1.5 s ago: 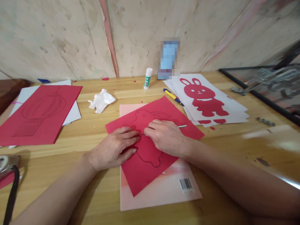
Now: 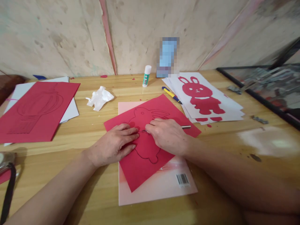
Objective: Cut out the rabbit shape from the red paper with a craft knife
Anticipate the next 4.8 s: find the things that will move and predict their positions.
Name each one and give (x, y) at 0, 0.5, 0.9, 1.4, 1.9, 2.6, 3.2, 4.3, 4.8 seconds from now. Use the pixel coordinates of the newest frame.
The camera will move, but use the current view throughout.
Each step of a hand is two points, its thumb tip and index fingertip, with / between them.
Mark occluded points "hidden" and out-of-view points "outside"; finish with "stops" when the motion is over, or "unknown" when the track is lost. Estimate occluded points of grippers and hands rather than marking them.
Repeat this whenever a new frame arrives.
slim silver craft knife: (166, 129) (169, 132) (169, 133) (171, 136) (171, 137) (171, 138) (169, 136) (169, 132) (169, 130)
left hand: (135, 145)/(141, 137) (136, 145)/(141, 138) (142, 148)/(145, 136) (142, 147)/(145, 137) (145, 149)/(146, 135) (145, 148)/(145, 136) (146, 149)/(146, 135) (144, 149)/(145, 136) (144, 147)/(145, 137)
right hand: (153, 130)/(149, 133) (155, 131)/(151, 134) (155, 131)/(151, 133) (155, 132)/(152, 134) (156, 133)/(152, 134) (157, 135)/(155, 136) (155, 136)/(152, 135) (152, 132)/(152, 135) (151, 130)/(150, 132)

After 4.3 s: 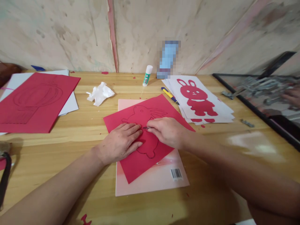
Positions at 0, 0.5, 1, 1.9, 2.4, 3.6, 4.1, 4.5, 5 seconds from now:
slim silver craft knife: (166, 129) (166, 128) (166, 129) (167, 132) (167, 132) (157, 130) (157, 130) (148, 128) (149, 130)
left hand: (142, 144)/(143, 132) (142, 142)/(144, 133) (143, 142)/(145, 132) (142, 141)/(143, 132) (136, 136)/(141, 130) (128, 133)/(132, 127) (131, 134)/(133, 131) (131, 135)/(131, 128) (129, 134)/(131, 127)
right hand: (150, 129)/(150, 132) (150, 127)/(148, 130) (150, 128)/(148, 131) (153, 130)/(150, 132) (151, 128)/(151, 131) (144, 134)/(148, 128) (145, 130)/(145, 132) (136, 131)/(135, 130) (136, 132)/(135, 132)

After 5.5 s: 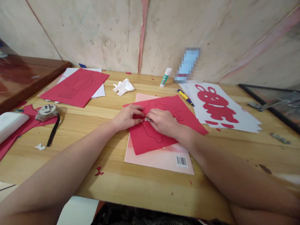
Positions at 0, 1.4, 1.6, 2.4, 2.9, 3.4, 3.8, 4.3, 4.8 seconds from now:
slim silver craft knife: (161, 120) (202, 108) (202, 104) (165, 115) (165, 114) stops
left hand: (142, 120)/(146, 118) (138, 116)/(139, 100) (139, 112)/(141, 104) (143, 121)/(145, 117) (143, 121)/(146, 120) (143, 119)/(145, 119) (143, 119)/(145, 119) stops
right hand: (149, 119)/(147, 119) (185, 112)/(193, 111) (187, 97)/(192, 104) (152, 116)/(149, 119) stops

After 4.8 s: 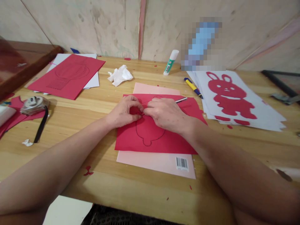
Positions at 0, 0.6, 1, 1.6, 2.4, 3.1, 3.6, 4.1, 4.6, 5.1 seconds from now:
left hand: (141, 116)/(143, 113) (141, 116)/(142, 112) (140, 116)/(143, 112) (133, 117)/(141, 117) (137, 121)/(144, 120) stops

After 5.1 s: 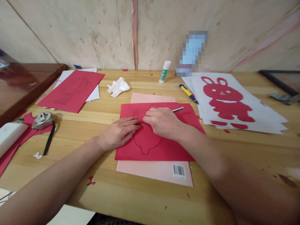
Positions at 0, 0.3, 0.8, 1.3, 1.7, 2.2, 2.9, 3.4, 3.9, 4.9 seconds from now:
slim silver craft knife: (162, 115) (164, 116) (168, 117) (169, 118) (168, 117) (168, 118) (171, 119) stops
left hand: (134, 131)/(142, 128) (135, 131)/(141, 128) (134, 131)/(141, 129) (134, 132)/(142, 128) (134, 132)/(142, 127) (134, 132)/(142, 128) (134, 132)/(142, 127) (134, 132)/(142, 127) (143, 144)/(152, 137) (144, 147)/(154, 137)
right hand: (150, 120)/(146, 124) (152, 120)/(148, 124) (156, 122)/(152, 125) (153, 122)/(153, 123) (153, 121)/(152, 122) (155, 122)/(154, 124) (156, 127)/(157, 127) stops

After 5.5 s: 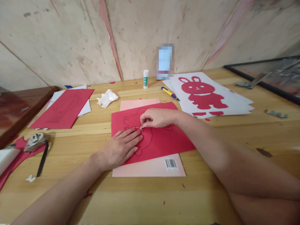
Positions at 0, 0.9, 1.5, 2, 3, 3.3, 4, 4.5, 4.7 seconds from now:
slim silver craft knife: (156, 119) (153, 122) (150, 122) (149, 122) (147, 124) (146, 123) (146, 123) (147, 125) (149, 130)
thin red paper sliver: hidden hidden hidden hidden hidden hidden hidden (135, 133) (138, 142)
left hand: (137, 148)/(144, 137) (140, 155)/(144, 139) (134, 147)/(138, 136) (127, 131)/(130, 125) (126, 132)/(133, 128) (126, 135)/(132, 129) (127, 136)/(132, 131) (127, 136)/(132, 130) (125, 134)/(131, 126)
right hand: (145, 126)/(146, 128) (143, 130)/(145, 131) (142, 128)/(142, 129) (140, 129)/(140, 130) (135, 130)/(138, 131) (135, 128)/(140, 130) (138, 130)/(140, 130) (138, 133)/(142, 133) (141, 143)/(143, 143)

